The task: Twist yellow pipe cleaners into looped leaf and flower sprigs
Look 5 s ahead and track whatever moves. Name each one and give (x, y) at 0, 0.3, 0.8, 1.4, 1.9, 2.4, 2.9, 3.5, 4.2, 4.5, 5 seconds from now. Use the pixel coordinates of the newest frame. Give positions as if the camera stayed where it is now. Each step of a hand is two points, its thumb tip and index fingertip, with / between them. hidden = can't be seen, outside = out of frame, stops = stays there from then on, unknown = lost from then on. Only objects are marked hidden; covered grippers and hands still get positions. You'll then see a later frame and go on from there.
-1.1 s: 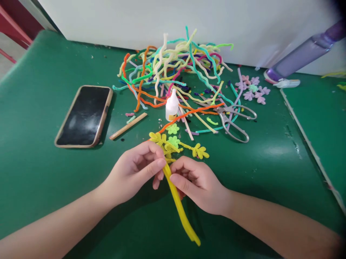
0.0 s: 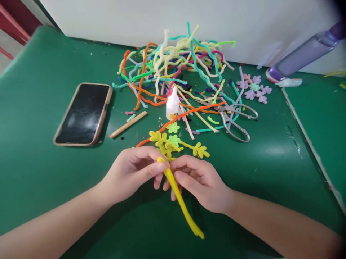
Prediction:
left hand: (167, 166)/(167, 171) (167, 167)/(169, 171) (167, 168)/(168, 173) (169, 168)/(164, 176) (171, 170)/(160, 180) (169, 173)/(157, 186) (169, 167)/(162, 182) (168, 168)/(177, 164) (169, 168)/(172, 170) (170, 167)/(171, 173) (169, 166)/(167, 175)
right hand: (175, 176)/(167, 174) (173, 178)/(169, 180) (169, 184)/(170, 185) (169, 181)/(169, 188) (170, 186)/(185, 194) (175, 187)/(190, 194) (172, 185)/(185, 193) (173, 182)/(182, 192) (173, 183)/(179, 193) (171, 184)/(175, 193) (173, 185)/(178, 193)

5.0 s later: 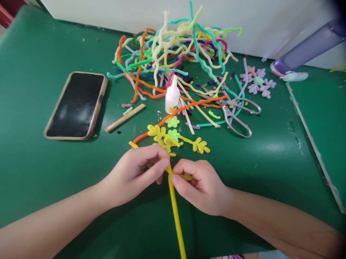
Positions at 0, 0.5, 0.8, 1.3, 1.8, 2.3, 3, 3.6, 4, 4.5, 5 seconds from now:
yellow pipe cleaner: (171, 184) (170, 182) (171, 183) (174, 184) (171, 186) (169, 189) (168, 185) (169, 186) (172, 200) (166, 175) (172, 180)
left hand: (168, 162)/(166, 171) (169, 161)/(167, 172) (169, 162)/(169, 173) (170, 166)/(167, 176) (169, 164)/(161, 177) (167, 169)/(154, 182) (170, 167)/(162, 175) (169, 167)/(160, 180) (167, 172)/(153, 185) (162, 159)/(159, 172) (167, 165)/(169, 174)
right hand: (172, 181)/(177, 189) (172, 178)/(168, 185) (173, 174)/(166, 184) (170, 177)/(174, 186) (168, 178)/(171, 185) (171, 181)/(186, 190) (170, 177)/(180, 185) (170, 179)/(181, 188) (171, 183)/(189, 191) (176, 169)/(167, 177) (173, 177)/(169, 183)

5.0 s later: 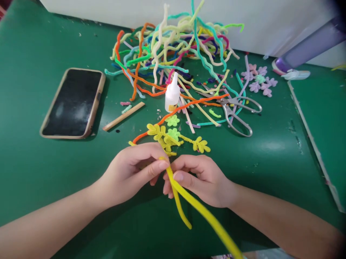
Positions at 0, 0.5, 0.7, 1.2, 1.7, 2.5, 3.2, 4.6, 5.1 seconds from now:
yellow pipe cleaner: (172, 181) (170, 184) (167, 187) (169, 189) (166, 179) (165, 174) (170, 180) (168, 183) (163, 182)
left hand: (167, 165)/(170, 174) (167, 166)/(168, 174) (169, 166)/(167, 177) (169, 169)/(156, 181) (168, 161)/(158, 174) (167, 157)/(159, 169) (169, 169)/(156, 182) (170, 170)/(158, 184) (167, 168)/(154, 181)
right hand: (173, 177)/(169, 183) (167, 184)/(174, 185) (167, 186)/(176, 185) (171, 184)/(186, 187) (170, 180)/(173, 182) (175, 171)/(173, 171) (175, 170)/(172, 170) (174, 174)/(172, 173) (174, 175)/(176, 171)

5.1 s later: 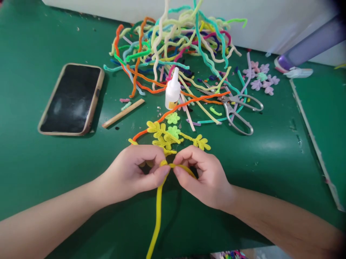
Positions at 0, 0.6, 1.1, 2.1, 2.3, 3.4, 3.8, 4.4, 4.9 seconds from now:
yellow pipe cleaner: (163, 180) (169, 176) (167, 178) (169, 172) (168, 172) (167, 169) (165, 173) (169, 187) (169, 190)
left hand: (167, 166)/(154, 178) (171, 164)/(160, 182) (170, 168)/(161, 184) (172, 163)/(168, 168) (171, 163)/(167, 170) (164, 156)/(166, 161) (163, 165)/(168, 169) (165, 179)/(175, 180) (166, 183)/(176, 185)
right hand: (174, 172)/(176, 169) (178, 165)/(177, 163) (175, 167)/(172, 164) (178, 162)/(181, 162) (177, 163)/(179, 162) (172, 171)/(170, 171) (177, 174)/(174, 177) (171, 196)/(166, 196) (168, 198)/(167, 200)

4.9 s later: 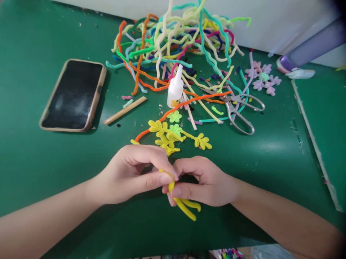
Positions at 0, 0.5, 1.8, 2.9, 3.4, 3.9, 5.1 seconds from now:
yellow pipe cleaner: (171, 186) (172, 174) (173, 176) (178, 172) (178, 169) (173, 163) (174, 162)
left hand: (169, 180)/(179, 182) (170, 168)/(173, 173) (172, 168)/(160, 180) (173, 169)/(180, 168) (179, 169)/(175, 167) (175, 166)/(169, 169) (172, 157)/(168, 163)
right hand: (171, 195)/(170, 196) (170, 182)/(170, 182) (174, 179)/(186, 194) (178, 175)/(189, 189) (176, 178)/(187, 187) (173, 179)/(188, 185) (174, 170)/(185, 180)

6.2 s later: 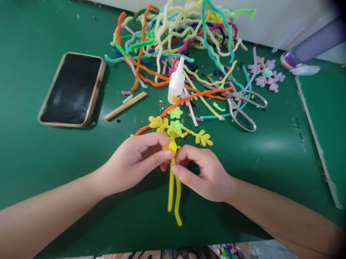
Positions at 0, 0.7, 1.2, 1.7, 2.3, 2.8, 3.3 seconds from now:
yellow pipe cleaner: (173, 161) (174, 160) (173, 161) (170, 154) (169, 152) (168, 155) (171, 158)
left hand: (172, 155)/(171, 159) (172, 153)/(173, 157) (172, 157)/(161, 164) (174, 157)/(160, 168) (168, 143)/(166, 148) (172, 152)/(165, 157) (175, 158)/(166, 162)
right hand: (172, 171)/(178, 174) (176, 165)/(174, 166) (173, 169)/(180, 173) (173, 169)/(181, 180) (179, 157)/(178, 157) (181, 155)/(178, 152) (181, 156)/(178, 156)

